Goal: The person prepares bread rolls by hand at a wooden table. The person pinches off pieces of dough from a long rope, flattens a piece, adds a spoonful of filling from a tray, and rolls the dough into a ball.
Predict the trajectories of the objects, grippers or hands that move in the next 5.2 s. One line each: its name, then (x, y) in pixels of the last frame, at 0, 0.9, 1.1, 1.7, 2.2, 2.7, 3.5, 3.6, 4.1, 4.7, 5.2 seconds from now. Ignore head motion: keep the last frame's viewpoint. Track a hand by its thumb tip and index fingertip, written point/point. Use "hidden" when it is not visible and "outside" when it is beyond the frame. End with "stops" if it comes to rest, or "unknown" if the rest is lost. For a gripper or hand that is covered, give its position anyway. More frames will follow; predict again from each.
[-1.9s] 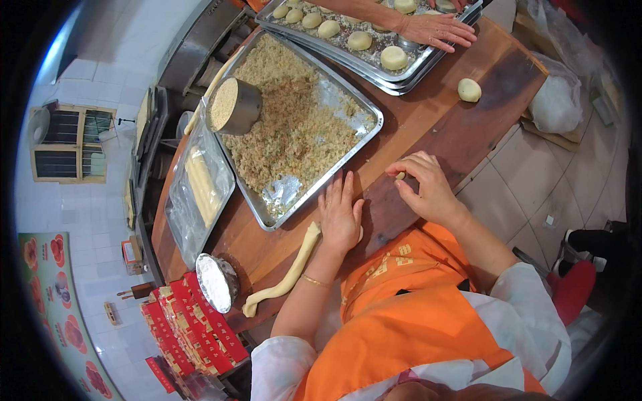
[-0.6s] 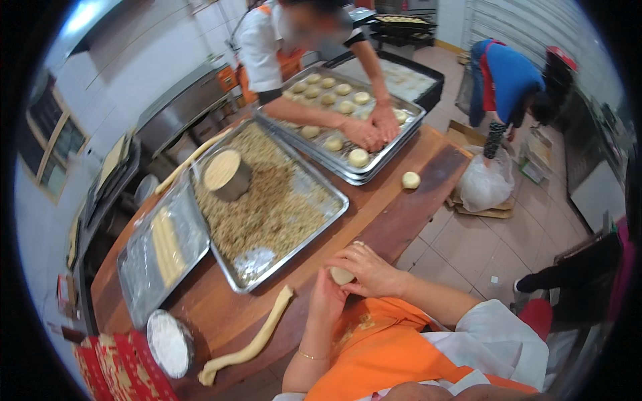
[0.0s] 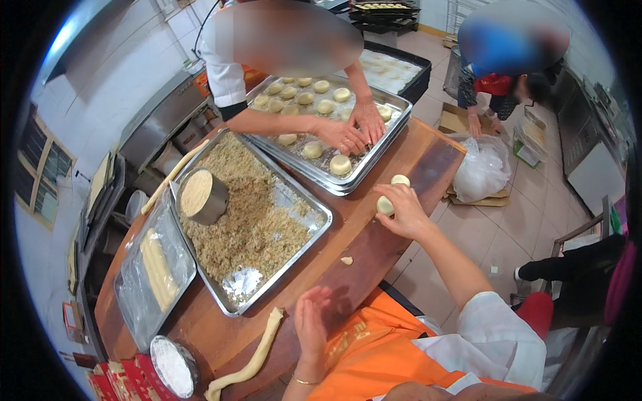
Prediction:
long dough rope: (257, 362) (257, 362) (251, 368) (252, 367) (244, 371) stops
dough piece for a filled roll: hidden hidden hidden hidden (302, 309) (320, 304) (322, 312) (322, 313) (321, 310) (321, 306) (293, 313)
left hand: (305, 299)/(317, 289) (252, 298)/(244, 291) (281, 336)/(271, 330) (288, 333)/(285, 331) (292, 329)/(275, 315) (314, 311)/(308, 305) (326, 283)/(315, 258) (326, 283)/(316, 259) (321, 278)/(310, 262) (312, 308)/(307, 302) (281, 311)/(283, 299)
right hand: (381, 214)/(379, 190) (274, 296)/(270, 291) (284, 323)/(269, 318) (291, 333)/(296, 327) (317, 310)/(301, 306) (342, 275)/(334, 268) (338, 271)/(329, 261) (336, 270)/(326, 261) (352, 272)/(344, 269) (284, 228)/(283, 220) (268, 253)/(267, 246)

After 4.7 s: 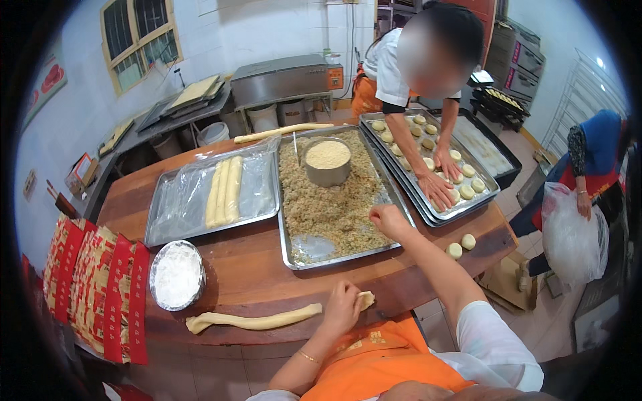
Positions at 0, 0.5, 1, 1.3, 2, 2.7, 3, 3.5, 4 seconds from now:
dough piece for a filled roll: (365, 300) (338, 294) (337, 282) (339, 280) (339, 246) (334, 221) (334, 216) (329, 230) (336, 228)
left hand: (357, 298)/(355, 291) (331, 286)/(335, 278) (326, 276)/(333, 267) (331, 274)/(339, 266) (337, 236)/(341, 233) (329, 222)/(337, 219) (328, 216)/(337, 210) (319, 214)/(326, 212) (318, 215)/(330, 215)
right hand: (368, 225)/(370, 219) (339, 238)/(341, 233) (351, 197)/(346, 212) (346, 204)/(347, 217) (361, 194)/(357, 210) (344, 230)/(341, 220) (340, 227)/(340, 219) (349, 205)/(348, 187) (337, 228)/(330, 211)

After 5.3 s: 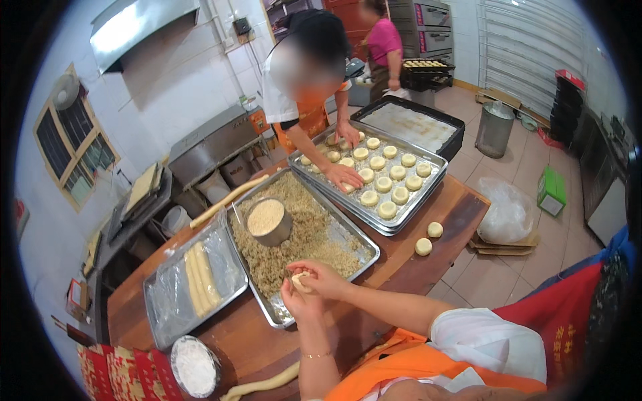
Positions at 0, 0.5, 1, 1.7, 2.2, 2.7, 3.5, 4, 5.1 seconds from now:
dough piece for a filled roll: (302, 282) (296, 275) (306, 274) (315, 284) (319, 295) (324, 301) (333, 312) (334, 317) (331, 323)
left hand: (283, 275)/(292, 273) (282, 268)/(287, 265) (292, 265)/(300, 258) (295, 275)/(307, 270) (303, 292)/(320, 275) (305, 306)/(316, 283) (306, 316)/(330, 294) (312, 317)/(328, 295) (324, 322)/(338, 300)
right hand: (299, 281)/(287, 267) (297, 272)/(289, 252) (309, 273)/(296, 258) (317, 290)/(299, 270) (311, 310)/(297, 290) (306, 311)/(300, 311) (314, 314)/(296, 310) (317, 319)/(299, 319) (324, 312)/(301, 320)

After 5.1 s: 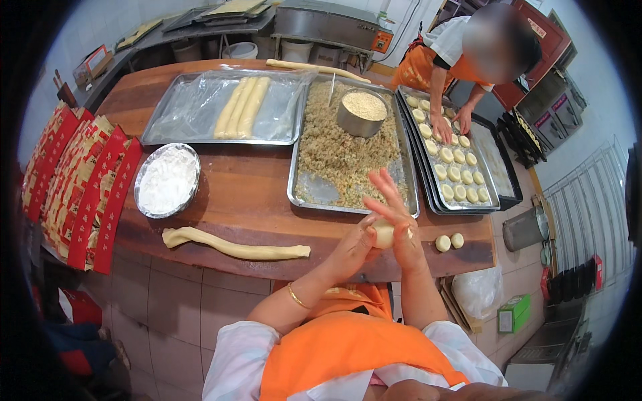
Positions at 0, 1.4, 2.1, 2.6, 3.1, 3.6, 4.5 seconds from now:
dough piece for a filled roll: (382, 235) (372, 246) (350, 253) (351, 255) (351, 256) (352, 257) (461, 249)
left hand: (376, 229)/(388, 222) (368, 235)/(381, 233) (347, 267)/(346, 246) (356, 235)/(354, 222) (352, 238)/(353, 220) (342, 259)/(343, 230) (368, 252)/(370, 247)
right hand: (408, 219)/(360, 211) (420, 219)/(379, 215) (366, 247)/(366, 243) (388, 245)/(387, 244) (395, 250)/(394, 248) (396, 261)/(395, 259) (442, 252)/(458, 242)

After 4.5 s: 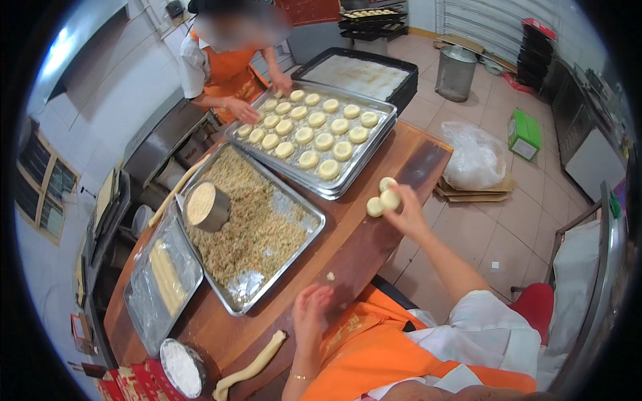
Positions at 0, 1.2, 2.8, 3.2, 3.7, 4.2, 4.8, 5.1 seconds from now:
long dough rope: (256, 366) (252, 367) (285, 343) (285, 341) (287, 338) (275, 342) stops
dough piece for a filled roll: (390, 199) (388, 185) stops
left hand: (315, 294)/(316, 285) (255, 373)/(241, 370) (262, 380)/(246, 370) (238, 360)/(233, 358) (205, 378)/(221, 378) (212, 370)/(213, 372) (320, 309)/(312, 303) (322, 308)/(314, 304)
right hand: (385, 213)/(388, 189) (281, 346)/(271, 341) (299, 337)/(276, 324) (256, 372)/(253, 365) (263, 364)/(265, 354) (310, 325)/(296, 316) (326, 310)/(323, 297) (324, 310)/(325, 300)

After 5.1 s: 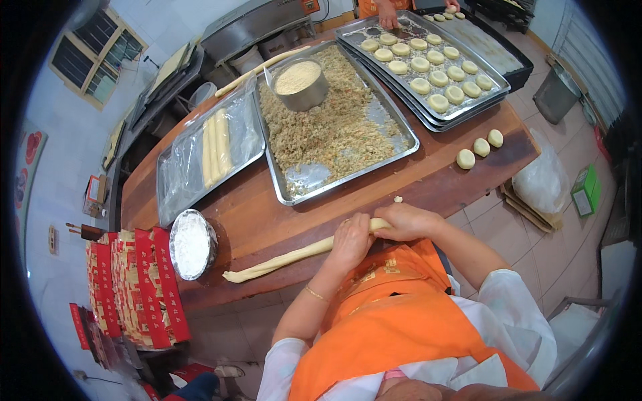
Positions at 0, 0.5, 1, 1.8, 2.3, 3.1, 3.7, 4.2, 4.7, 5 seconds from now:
long dough rope: (309, 251) (315, 249) (310, 250) (341, 235) (338, 233) (301, 245) (301, 248) (323, 233) stops
torn dough piece: hidden hidden (396, 195) (404, 212) (406, 210) (402, 207) (402, 207) (420, 209) (426, 209) (427, 205)
left hand: (373, 233)/(368, 224) (374, 227)/(372, 225) (372, 216)/(366, 200) (396, 223)/(403, 218) (372, 232)/(370, 215) (369, 232)/(366, 221) (371, 229)/(368, 215) (413, 191)/(415, 169) (434, 199)/(438, 169) (436, 186)/(436, 157)
right hand: (379, 235)/(382, 226) (382, 231)/(387, 226) (397, 205)/(390, 205) (428, 195)/(427, 185) (417, 208)/(415, 203) (371, 226)/(369, 216) (403, 205)/(396, 197) (417, 206)/(417, 202) (446, 188)/(449, 190) (453, 190)/(456, 188)

